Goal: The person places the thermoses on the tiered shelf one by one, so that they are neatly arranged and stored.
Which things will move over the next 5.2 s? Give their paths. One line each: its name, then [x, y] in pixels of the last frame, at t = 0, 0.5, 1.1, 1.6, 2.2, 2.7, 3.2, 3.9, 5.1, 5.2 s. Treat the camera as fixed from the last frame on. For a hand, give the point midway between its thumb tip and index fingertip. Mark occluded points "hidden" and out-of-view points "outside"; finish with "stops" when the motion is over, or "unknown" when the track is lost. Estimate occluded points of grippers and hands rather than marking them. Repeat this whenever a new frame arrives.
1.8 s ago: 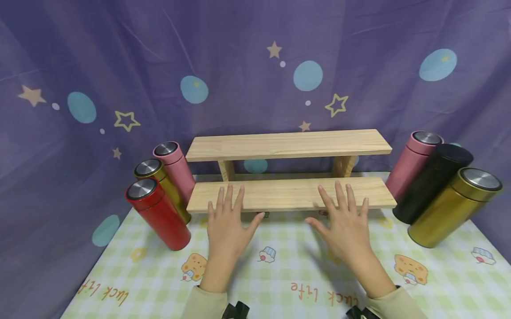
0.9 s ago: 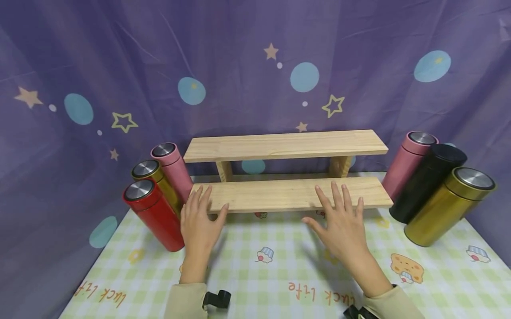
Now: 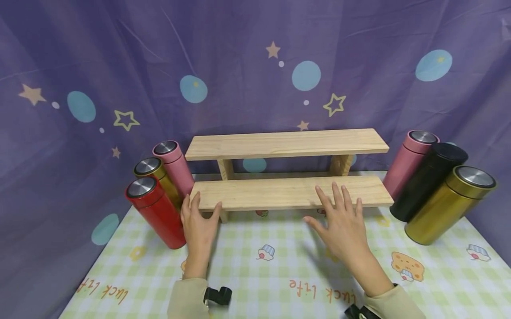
gold thermos: [450, 206] [450, 206] [450, 206] [450, 206] [450, 206] [450, 206] [449, 204] [455, 201] [421, 180] [416, 178]
right hand: [304, 202] [315, 200] [386, 214] [439, 226] [464, 217] [452, 207] [441, 205] [446, 204] [413, 183] [407, 180]

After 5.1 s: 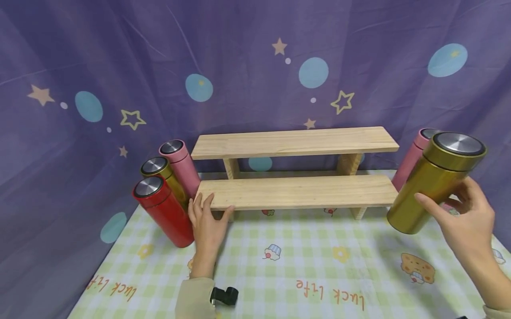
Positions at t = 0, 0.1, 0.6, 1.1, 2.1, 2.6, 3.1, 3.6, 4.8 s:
gold thermos: [435, 182] [429, 179] [401, 165] [383, 149] [367, 118] [358, 106] [355, 100] [356, 98] [347, 97]
right hand: [424, 184] [419, 181] [392, 166] [374, 150] [358, 116] [351, 103] [349, 95] [350, 90] [342, 90]

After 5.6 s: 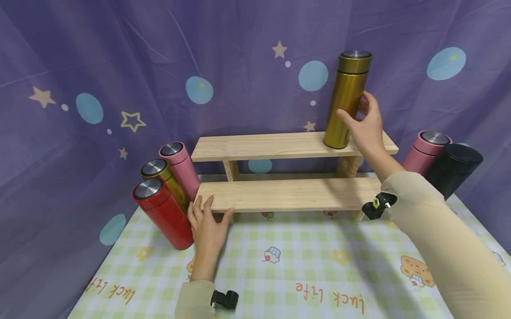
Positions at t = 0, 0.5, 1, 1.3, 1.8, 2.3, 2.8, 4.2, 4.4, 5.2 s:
black thermos: [446, 175] [446, 175] [446, 175] [446, 175] [446, 175] [446, 175] [446, 175] [446, 175] [446, 175] [437, 184]
right hand: [345, 99] [354, 117] [368, 145] [376, 159] [387, 180] [401, 197] [417, 205] [440, 207] [439, 204] [432, 193]

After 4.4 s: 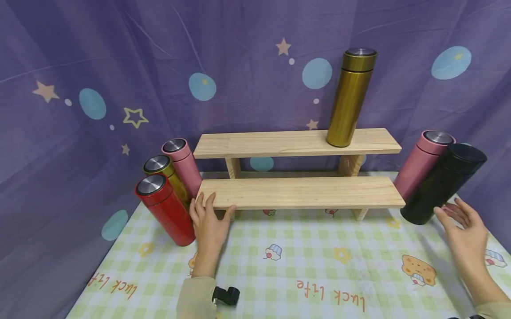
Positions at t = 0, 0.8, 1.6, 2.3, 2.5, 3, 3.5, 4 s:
black thermos: [443, 183] [443, 183] [443, 183] [448, 184] [452, 186] [462, 184] [465, 182] [461, 178]
right hand: [441, 204] [434, 192] [432, 188] [437, 190] [441, 192] [447, 191] [446, 191] [441, 188]

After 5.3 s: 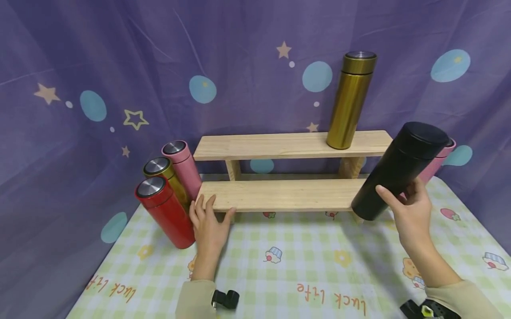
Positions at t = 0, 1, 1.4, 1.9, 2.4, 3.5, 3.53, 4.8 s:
black thermos: [398, 170] [361, 161] [355, 152] [343, 142] [329, 133] [315, 114] [315, 113] [303, 100]
right hand: [382, 178] [347, 168] [339, 160] [329, 150] [315, 142] [305, 120] [305, 120] [295, 105]

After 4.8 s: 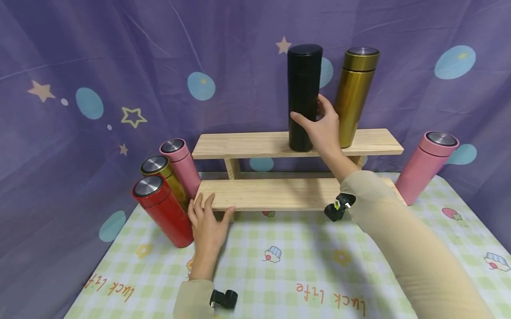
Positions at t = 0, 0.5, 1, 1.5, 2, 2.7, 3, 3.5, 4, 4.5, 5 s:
right hand: [295, 102] [293, 100] [290, 100] [288, 102] [291, 103] [308, 120] [319, 126] [334, 137] [352, 154] [369, 164] [385, 175]

